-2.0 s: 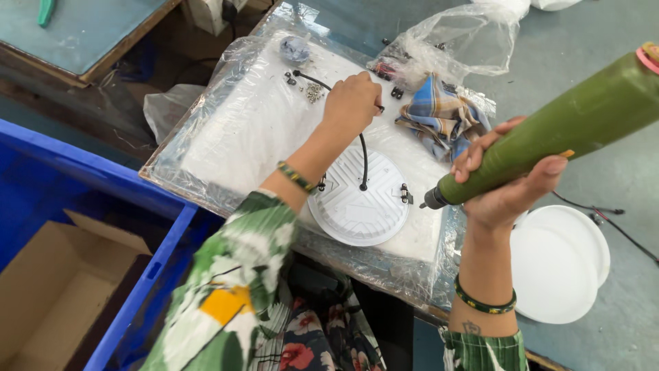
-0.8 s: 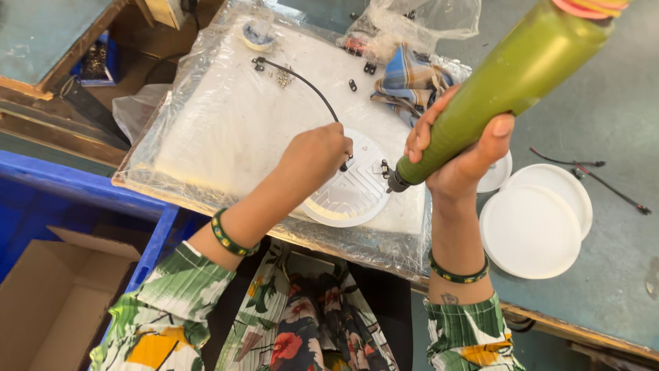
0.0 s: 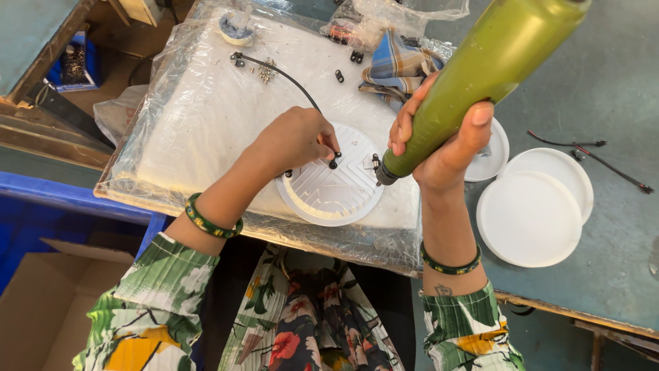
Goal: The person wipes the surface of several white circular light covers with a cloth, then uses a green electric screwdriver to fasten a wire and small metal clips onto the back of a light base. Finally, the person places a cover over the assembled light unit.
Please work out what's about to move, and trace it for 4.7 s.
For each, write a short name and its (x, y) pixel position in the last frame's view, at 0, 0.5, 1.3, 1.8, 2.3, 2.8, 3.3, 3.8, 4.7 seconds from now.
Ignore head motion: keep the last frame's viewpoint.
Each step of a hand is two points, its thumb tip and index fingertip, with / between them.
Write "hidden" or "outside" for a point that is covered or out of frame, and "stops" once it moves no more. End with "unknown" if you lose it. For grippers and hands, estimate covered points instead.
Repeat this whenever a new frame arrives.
green electric screwdriver: (476, 77) (434, 52) (402, 49) (393, 52) (386, 59) (401, 54) (405, 53) (404, 54) (400, 60)
left hand: (329, 157)/(333, 153) (327, 155)/(331, 151) (329, 154)/(333, 150) (331, 157)/(326, 151) (330, 160)/(329, 151) (338, 181)/(326, 146) stops
right hand: (492, 111)/(421, 104) (468, 72)/(397, 68) (451, 57)/(380, 59) (438, 51)/(367, 58) (440, 54)/(368, 58) (453, 56)/(380, 58) (461, 56)/(386, 55) (462, 58)/(381, 58) (465, 52)/(379, 61)

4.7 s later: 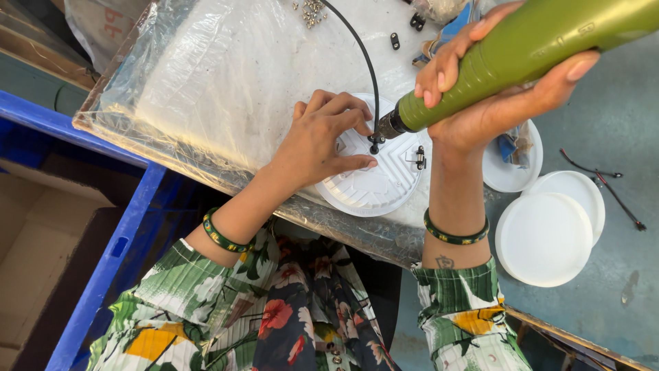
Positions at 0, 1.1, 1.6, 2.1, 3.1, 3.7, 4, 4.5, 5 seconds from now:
green electric screwdriver: (510, 54) (565, 66) (591, 73) hidden hidden hidden hidden hidden hidden
round white LED light base with wire: (371, 158) (371, 158) (371, 158) (371, 158) (371, 158) (353, 232) (446, 180) (403, 184) (419, 200)
small black wire clip: (376, 138) (376, 138) (376, 138) (376, 138) (376, 138) (361, 196) hidden hidden hidden
left hand: (369, 167)/(359, 139) (365, 172)/(368, 136) (363, 182)/(361, 152) (314, 254)/(315, 221) (310, 203)/(305, 179) (309, 225)/(306, 193) (303, 223)/(307, 203) (300, 230)/(305, 210) (301, 236)/(298, 216)
right hand: (606, 70)/(478, 45) (629, 106)/(508, 67) (595, 43)/(588, 36) (503, 106)/(528, 76) (374, 172)/(395, 144) (358, 254)/(372, 225) (493, 186)/(480, 160) (447, 175)/(454, 156) (464, 184)/(476, 173)

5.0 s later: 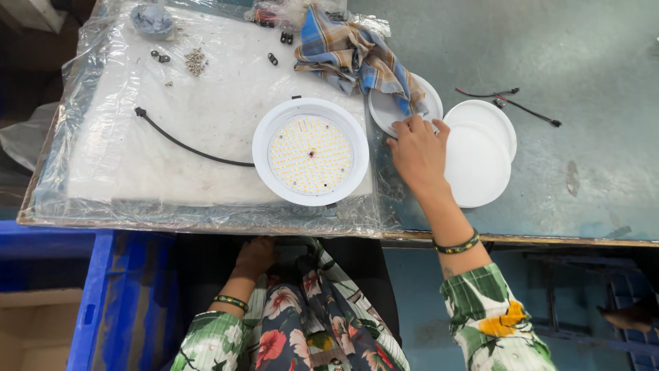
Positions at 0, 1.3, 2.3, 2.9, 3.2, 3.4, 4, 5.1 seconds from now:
white circular light cover: (406, 105) (395, 71) (386, 95) stops
white circular light cover: (467, 165) (467, 165) (537, 93) (340, 167) (331, 159) (324, 154) (318, 134) (322, 136)
left hand: (285, 250)/(277, 233) (318, 277)/(326, 248) (310, 275)/(316, 244) (315, 211)/(276, 146) (315, 200)/(268, 140) (302, 194)/(262, 135) (277, 159)/(267, 119) (304, 180)/(275, 117)
right hand: (390, 138)/(395, 125) (416, 99)/(418, 88) (554, 161)/(544, 142) (403, 158)/(384, 146) (396, 155)/(376, 131) (384, 169)/(374, 130) (368, 156)/(365, 122) (374, 150)/(361, 111)

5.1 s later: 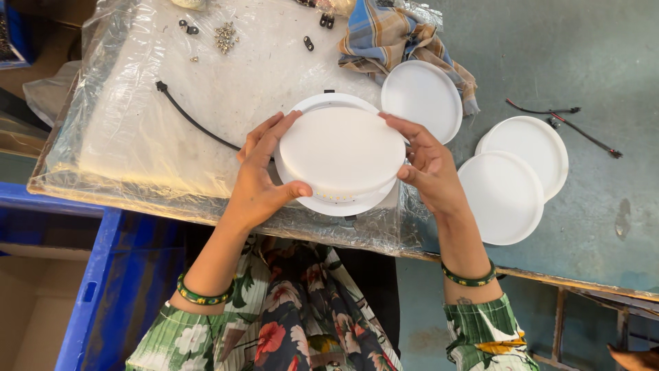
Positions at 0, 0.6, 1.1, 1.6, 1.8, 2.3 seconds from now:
left hand: (315, 194)/(293, 117) (292, 163)/(293, 126) (303, 185)/(286, 119) (289, 158)/(287, 121) (280, 152)/(286, 120) (272, 179)/(278, 114)
right hand: (398, 172)/(391, 123) (399, 164)/(404, 134) (390, 181)/(386, 127) (402, 156)/(396, 129) (408, 149)/(405, 128) (407, 161)/(391, 107)

